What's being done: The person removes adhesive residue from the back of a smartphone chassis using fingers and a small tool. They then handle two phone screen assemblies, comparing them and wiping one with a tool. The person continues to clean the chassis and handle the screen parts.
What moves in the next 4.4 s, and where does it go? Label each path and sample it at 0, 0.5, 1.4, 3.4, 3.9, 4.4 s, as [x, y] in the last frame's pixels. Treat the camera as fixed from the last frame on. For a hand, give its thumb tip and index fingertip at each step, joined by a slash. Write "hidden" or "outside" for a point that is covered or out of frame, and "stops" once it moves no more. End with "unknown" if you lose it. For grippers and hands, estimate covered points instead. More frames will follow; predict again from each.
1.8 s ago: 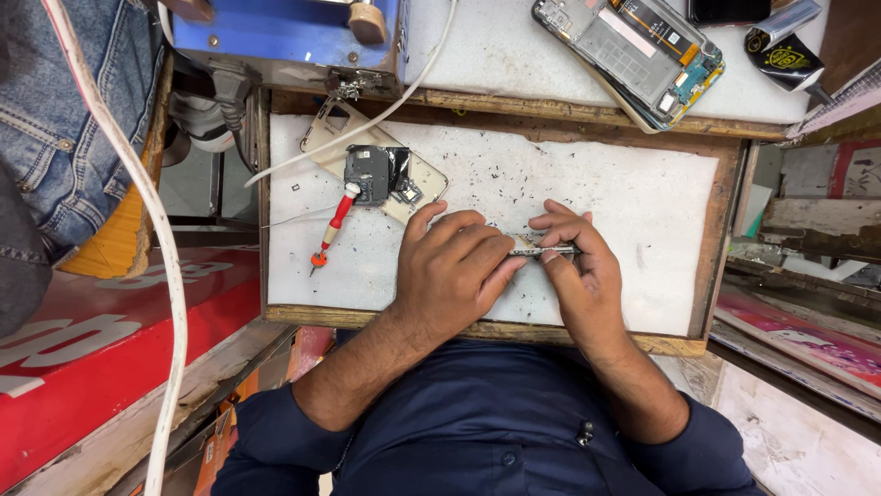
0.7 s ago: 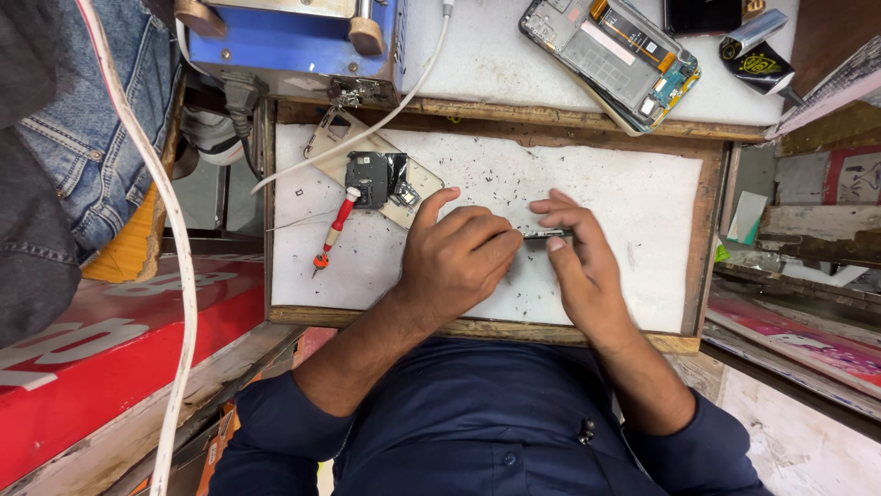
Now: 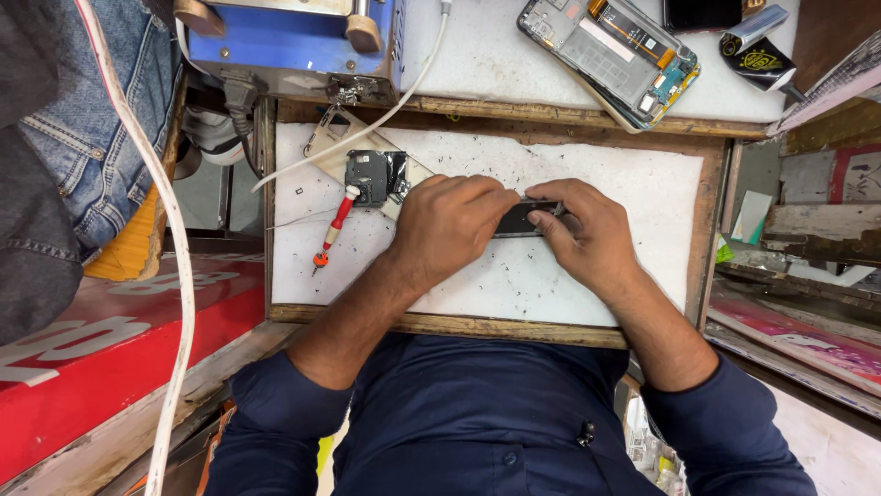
left hand: [505, 209]/[514, 199] [496, 187]/[507, 173] [505, 182]/[508, 171] [512, 189]/[515, 175] stops
right hand: [532, 215]/[531, 191] [525, 202]/[523, 174] [526, 201]/[526, 173] [636, 444]/[622, 420] unknown

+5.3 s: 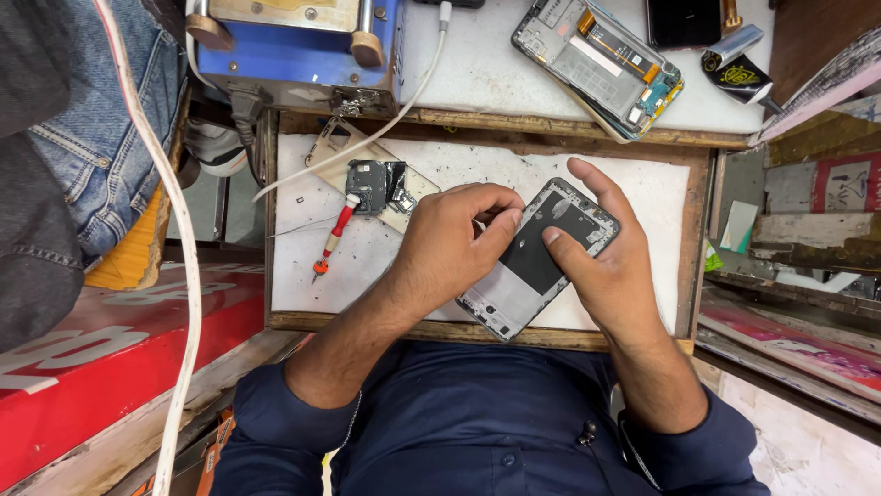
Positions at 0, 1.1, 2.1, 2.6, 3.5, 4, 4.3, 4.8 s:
smartphone chassis: [538, 259] [545, 259] [542, 266] [535, 259] [570, 252] [557, 255] [558, 254] [556, 248]
left hand: [516, 214]/[521, 202] [512, 224]/[522, 209] [526, 231]/[525, 211] [521, 227]/[516, 221] [509, 285]/[502, 280] [536, 226]/[540, 205] [543, 230]/[535, 211] [537, 214]/[541, 197]
right hand: [551, 238]/[573, 170] [554, 246]/[587, 173] [546, 258]/[579, 185] [535, 256]/[562, 186] [581, 235]/[608, 181] [559, 248]/[590, 192] [559, 247]/[587, 190] [560, 240]/[591, 181]

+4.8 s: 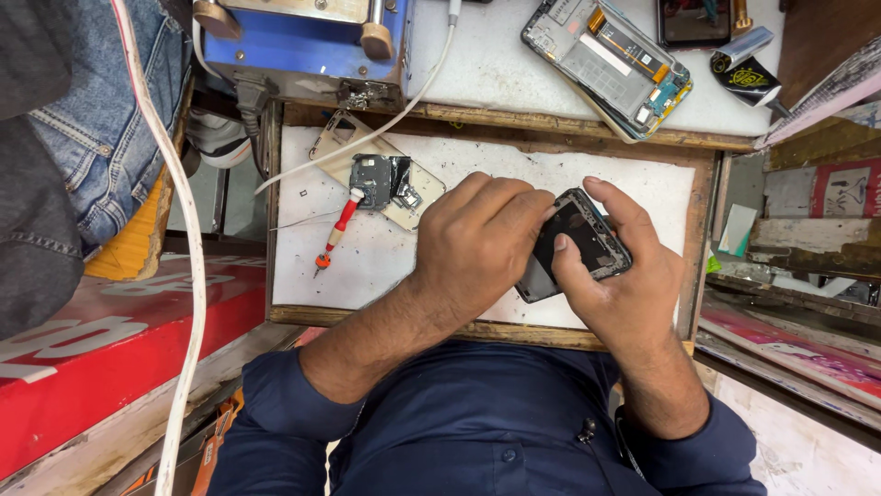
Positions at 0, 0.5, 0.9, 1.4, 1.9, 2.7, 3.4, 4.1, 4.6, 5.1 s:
smartphone chassis: [560, 247] [570, 244] [572, 247] [565, 247] [580, 267] [456, 217] [459, 215] [458, 216] [457, 211] [474, 213]
left hand: [542, 212]/[546, 196] [546, 238]/[543, 220] [554, 215]/[551, 196] [555, 225]/[546, 200] [491, 224]/[485, 204] [493, 232]/[474, 158] [493, 232]/[494, 171] [491, 232]/[494, 173] [489, 229]/[489, 170] [506, 224]/[509, 183]
right hand: [564, 239]/[596, 181] [570, 236]/[603, 180] [575, 239]/[606, 183] [568, 238]/[594, 185] [607, 239]/[629, 176] [531, 235]/[535, 203] [539, 228]/[538, 213] [540, 230]/[535, 216] [536, 229]/[534, 211] [531, 221]/[547, 210]

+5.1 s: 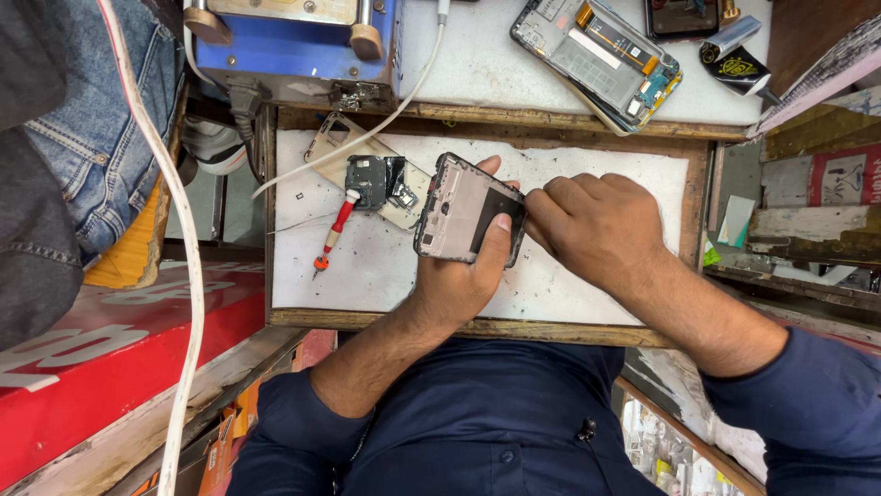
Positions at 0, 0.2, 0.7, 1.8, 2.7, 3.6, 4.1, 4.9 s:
smartphone chassis: [469, 211] [471, 214] [462, 209] [471, 209] [469, 225] [491, 247] [441, 215] [461, 253]
left hand: [501, 221]/[503, 179] [500, 219]/[497, 172] [493, 220]/[483, 167] [503, 220]/[499, 168] [503, 230]/[503, 177] [513, 234]/[512, 187] [472, 209]/[453, 157] [494, 247]/[492, 198]
right hand: [527, 217]/[542, 206] [532, 207]/[548, 205] [549, 209]/[560, 220] [540, 216]/[557, 210] [549, 212]/[548, 198] [537, 202]/[554, 207] [550, 249]/[551, 252] [537, 217]/[524, 207]

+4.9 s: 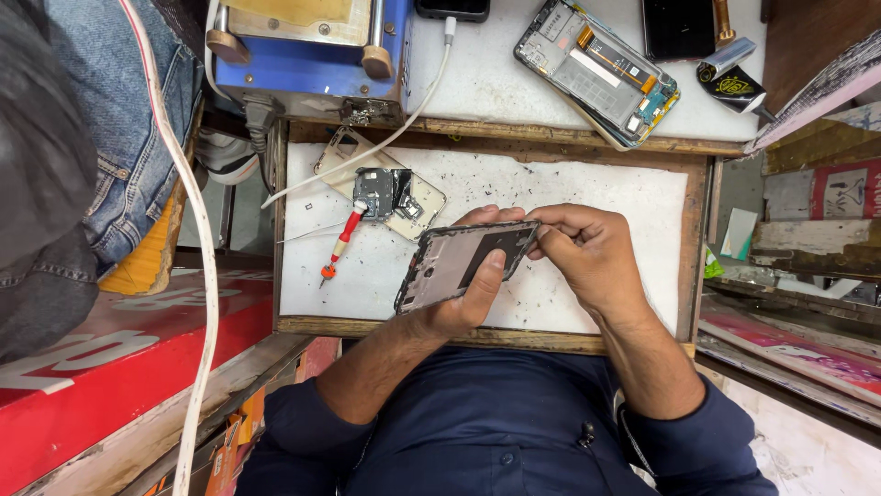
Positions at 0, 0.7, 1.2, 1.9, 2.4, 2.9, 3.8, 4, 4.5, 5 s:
smartphone chassis: [465, 263] [469, 260] [468, 262] [470, 278] [490, 303] [434, 270] [509, 347] [501, 343] [386, 229] [438, 281]
left hand: [498, 258]/[496, 210] [499, 255]/[498, 210] [500, 256]/[498, 212] [497, 265]/[500, 225] [504, 273]/[512, 245] [460, 257]/[458, 218] [522, 317]/[532, 288] [524, 314]/[523, 280] [420, 230]/[410, 184] [469, 258]/[473, 220]
right hand: [540, 229]/[527, 218] [536, 235]/[526, 215] [536, 238]/[524, 217] [529, 238]/[513, 229] [504, 230]/[509, 231] [491, 253]/[494, 253] [498, 277]/[493, 265] [498, 265]/[497, 259] [501, 277]/[501, 283] [498, 232]/[490, 231]

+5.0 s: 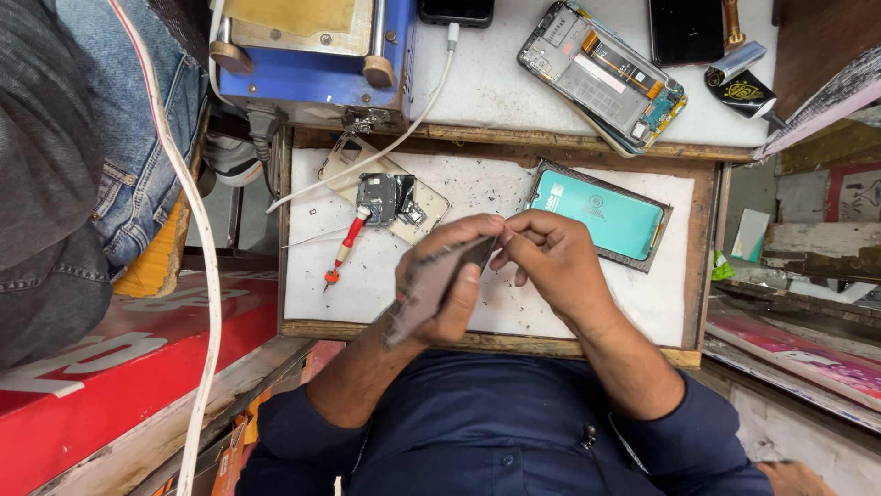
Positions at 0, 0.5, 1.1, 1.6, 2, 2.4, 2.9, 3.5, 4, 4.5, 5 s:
smartphone chassis: [440, 287] [441, 273] [444, 236] outside outside outside stops
teal phone screen assembly: [600, 216] [600, 216] [600, 216] [592, 216] [587, 213] [584, 216] [607, 151] outside outside stops
left hand: [472, 264]/[475, 226] [470, 261]/[470, 217] [494, 284]/[434, 162] outside outside [457, 244]/[459, 231] [455, 266]/[457, 257] [456, 257]/[456, 248] [457, 264]/[459, 256] stops
right hand: [502, 236]/[494, 235] [512, 237]/[503, 229] [504, 247]/[490, 241] [592, 227]/[596, 196] [575, 249]/[585, 188] [574, 255]/[576, 187] [591, 197]/[607, 104] [577, 6]/outside [594, 149]/[639, 56] [592, 106]/[621, 28] [588, 22]/outside

